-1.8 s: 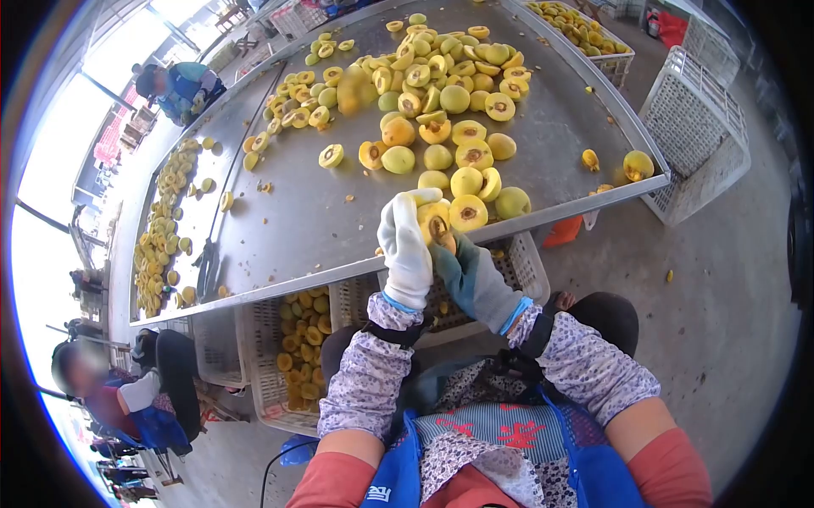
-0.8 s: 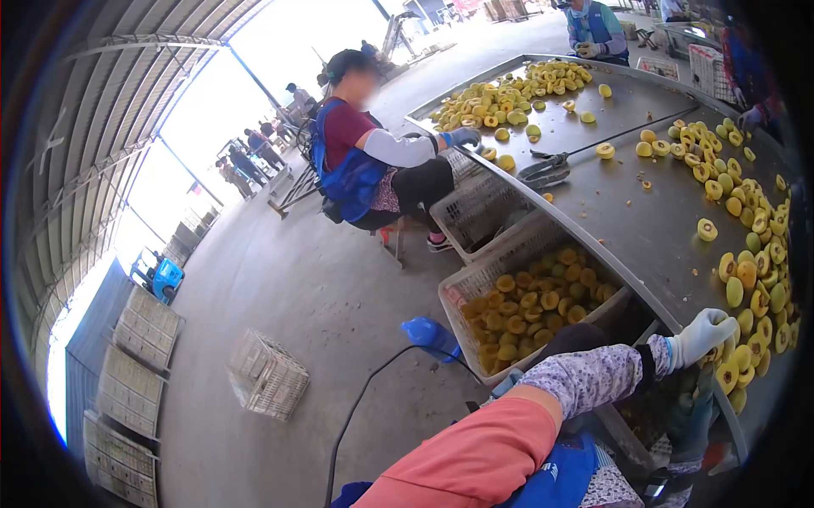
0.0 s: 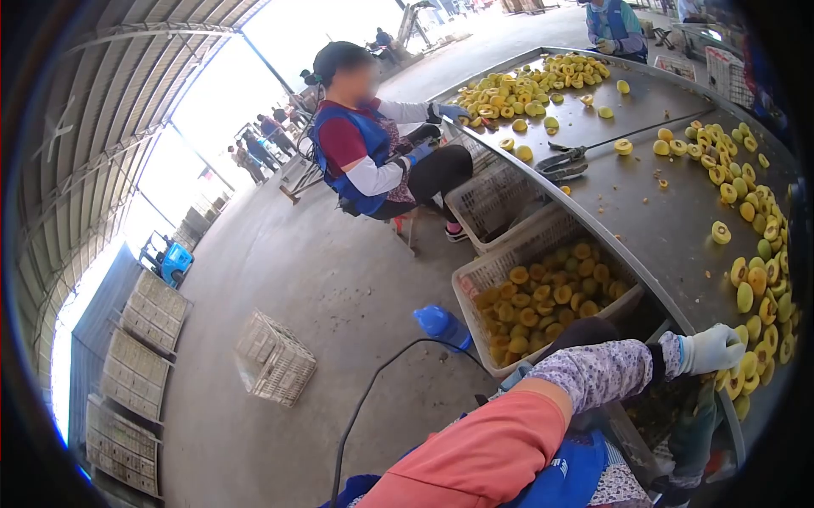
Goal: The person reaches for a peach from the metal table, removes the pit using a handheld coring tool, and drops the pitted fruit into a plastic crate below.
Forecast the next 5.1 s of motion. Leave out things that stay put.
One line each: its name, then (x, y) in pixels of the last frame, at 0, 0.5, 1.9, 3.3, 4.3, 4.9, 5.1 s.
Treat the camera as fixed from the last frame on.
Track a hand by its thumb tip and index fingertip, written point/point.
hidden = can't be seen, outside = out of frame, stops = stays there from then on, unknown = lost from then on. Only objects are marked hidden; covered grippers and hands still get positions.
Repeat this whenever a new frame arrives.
coring tool with wooden handle: hidden hidden (720, 381) (702, 405) (724, 375) (729, 377) (713, 388)
yellow peach half: (740, 337) (740, 337) (740, 337) (741, 341) (739, 361) (737, 373) (731, 354)
left hand: (739, 348)/(730, 366) (740, 346)/(731, 356) (751, 353)/(742, 381) (736, 355)/(746, 338) (753, 341)/(752, 352) (758, 350)/(749, 370) (752, 322)/(749, 340)
right hand: (705, 404)/(701, 391) (693, 403)/(712, 376) (718, 389)/(691, 414) (694, 422)/(701, 414) (717, 377)/(713, 377) (728, 381)/(700, 404) (712, 391)/(687, 411)

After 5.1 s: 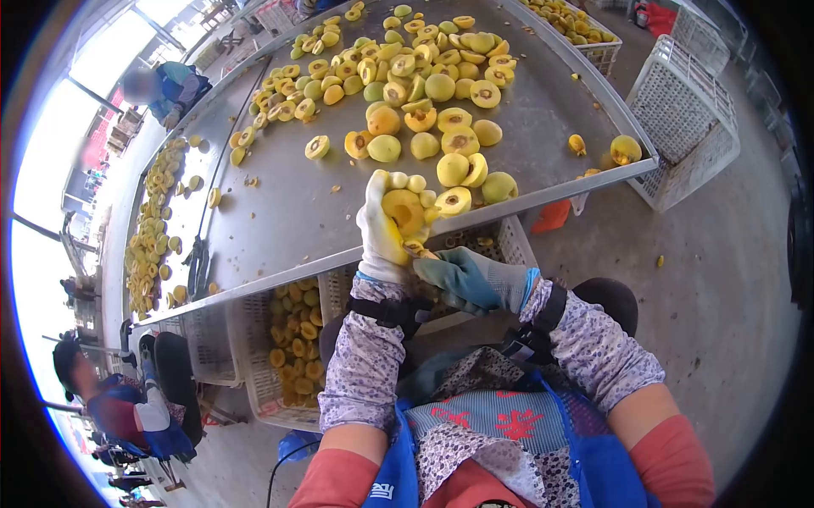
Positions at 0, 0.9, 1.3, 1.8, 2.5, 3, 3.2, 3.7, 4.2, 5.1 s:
coring tool with wooden handle: (424, 253) (442, 248) (451, 215) (437, 214) (435, 223) (437, 231) (433, 240) (414, 240) (409, 268) (496, 194)
greenish peach half: (384, 149) (387, 147) (398, 170) (420, 198) (427, 208) (428, 216) (428, 222) (421, 226) (363, 217) hidden
yellow peach half: (453, 202) (453, 202) (453, 202) (453, 202) (453, 202) (453, 202) (453, 202) (453, 202) (453, 202) (466, 189)
left hand: (380, 172)/(401, 180) (405, 166)/(395, 135) (394, 157)/(403, 149) (431, 200)/(418, 167) (412, 196)/(425, 181) (423, 209)/(424, 182) (417, 212)/(426, 189) (407, 188)/(436, 206) (331, 188)/(353, 188) (471, 190)/(451, 185)
right hand: (420, 261)/(434, 291) (460, 266)/(457, 249) (446, 237)/(457, 230) (430, 228)/(435, 227) (426, 234)/(420, 241) (429, 244)/(426, 244) (420, 248)/(408, 254) (416, 243)/(429, 289) (416, 281)/(430, 289) (489, 220)/(488, 200)

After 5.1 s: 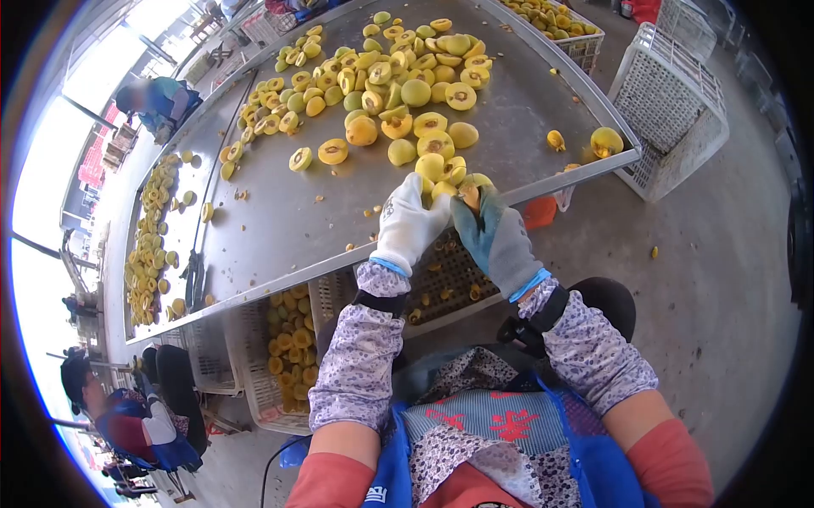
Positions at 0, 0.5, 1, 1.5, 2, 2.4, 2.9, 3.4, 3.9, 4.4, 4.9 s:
coring tool with wooden handle: (469, 196) (423, 212) (410, 220) (409, 236) (405, 238) (409, 241) (411, 244) (405, 238) (408, 260) (411, 277) (428, 262)
yellow peach half: (439, 193) (400, 202) (389, 207) (393, 218) (390, 223) (394, 225) (398, 222) (406, 220) (410, 241) (307, 231) (300, 211)
left hand: (444, 194)/(426, 189) (400, 191)/(397, 177) (371, 184)/(386, 175) (377, 183)/(398, 189) (390, 204)/(399, 200) (378, 192)/(401, 201) (386, 201)/(409, 201) (399, 197)/(421, 210) (402, 213)/(428, 238) (278, 202)/(294, 202) (321, 208)/(305, 195)
right hand: (464, 222)/(463, 202) (414, 230)/(415, 216) (406, 243)/(396, 226) (394, 250)/(397, 253) (391, 249)/(402, 254) (397, 250)/(405, 253) (396, 243)/(391, 256) (394, 245)/(395, 282) (403, 263)/(412, 294) (408, 291)/(422, 290) (428, 274)/(442, 263)

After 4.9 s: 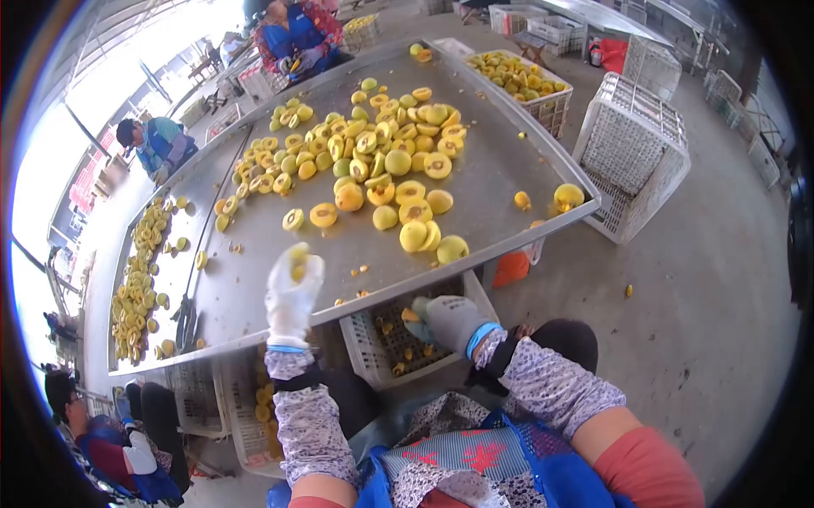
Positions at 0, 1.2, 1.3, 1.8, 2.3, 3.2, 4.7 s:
coring tool with wooden handle: (410, 315) (395, 278) (397, 278) (406, 276) (378, 289) (402, 318) (404, 263)
yellow peach half: (413, 236) (377, 263) (380, 263) (389, 264) (382, 280) (263, 278) hidden
yellow peach half: (431, 236) (431, 236) (431, 236) (431, 236) (431, 236) (431, 236) (373, 253)
left hand: (316, 265)/(301, 253) (360, 248)/(379, 235) (361, 248)/(379, 235) (371, 248)/(382, 229) (365, 247)/(388, 248) (282, 275)/(271, 274) (352, 239)/(375, 228)
right hand: (410, 325)/(422, 316) (388, 290)/(390, 284) (389, 290)/(390, 287) (395, 289)/(394, 297) (382, 292)/(394, 326) (413, 330)/(417, 322) (396, 279)/(389, 267)

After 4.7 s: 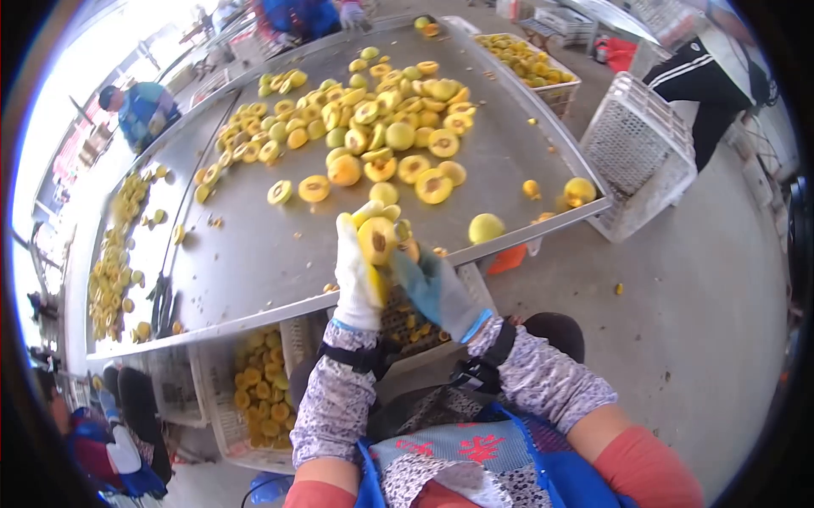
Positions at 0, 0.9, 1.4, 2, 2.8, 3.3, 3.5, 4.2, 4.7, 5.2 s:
coring tool with wooden handle: (408, 250) (387, 270) (382, 264) (389, 272) hidden hidden hidden (395, 294) (402, 295) (424, 265)
yellow peach half: (376, 239) (379, 255) (379, 253) (389, 253) (391, 270) (394, 271) (402, 274) (389, 272) (202, 305) hidden
left hand: (353, 221)/(380, 209) (352, 221)/(392, 230) (359, 218)/(391, 236) (373, 219)/(399, 232) (386, 233)/(410, 265) (382, 233)/(408, 263) (398, 237)/(416, 269) (368, 229)/(388, 251) (218, 289)/(220, 285) (399, 214)/(389, 190)
right hand: (399, 268)/(390, 254) (381, 272)/(378, 282) (379, 270)/(391, 320) (379, 278)/(374, 288) (386, 286)/(395, 330) (382, 292)/(393, 330) (384, 294)/(397, 326) (384, 308)/(383, 324) (402, 312)/(416, 304) (420, 277)/(432, 271)

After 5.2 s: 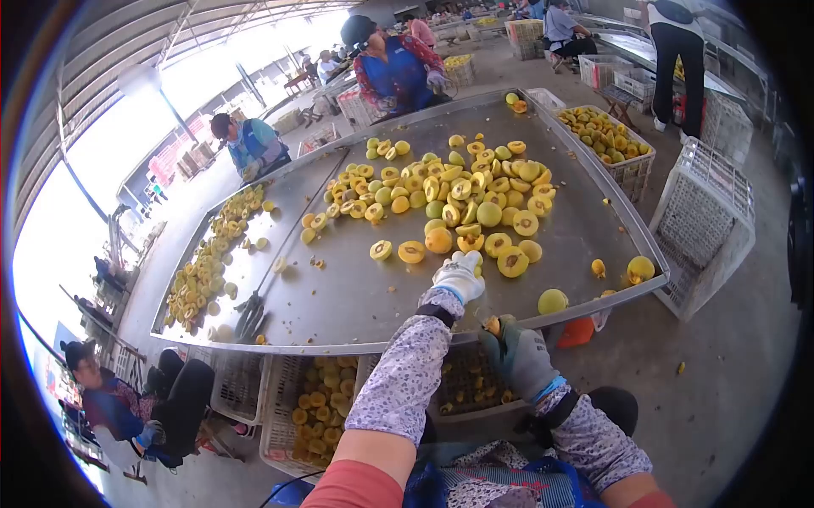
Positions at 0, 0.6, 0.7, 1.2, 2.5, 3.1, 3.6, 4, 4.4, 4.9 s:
coring tool with wooden handle: (491, 325) (473, 321) (469, 322) (470, 324) hidden hidden hidden hidden (465, 359) (476, 338)
greenish peach half: (472, 267) (465, 306) (460, 308) (462, 310) (446, 309) (443, 318) (458, 328) (456, 334) (314, 340) hidden
left hand: (480, 282)/(474, 260) (465, 303)/(469, 287) (459, 301)/(466, 288) (439, 293)/(466, 285) (438, 296)/(455, 293) (441, 303)/(454, 310) (441, 297)/(467, 319) (427, 296)/(454, 310) (291, 317)/(310, 309) (394, 261)/(382, 245)
right hand: (486, 334)/(497, 331) (468, 337)/(467, 320) (463, 340)/(461, 323) (459, 336)/(457, 331) (466, 353)/(463, 341) (474, 338)/(471, 350) (484, 349)/(474, 355) (490, 350)/(487, 328) (460, 373)/(471, 372) (467, 349)/(482, 347)

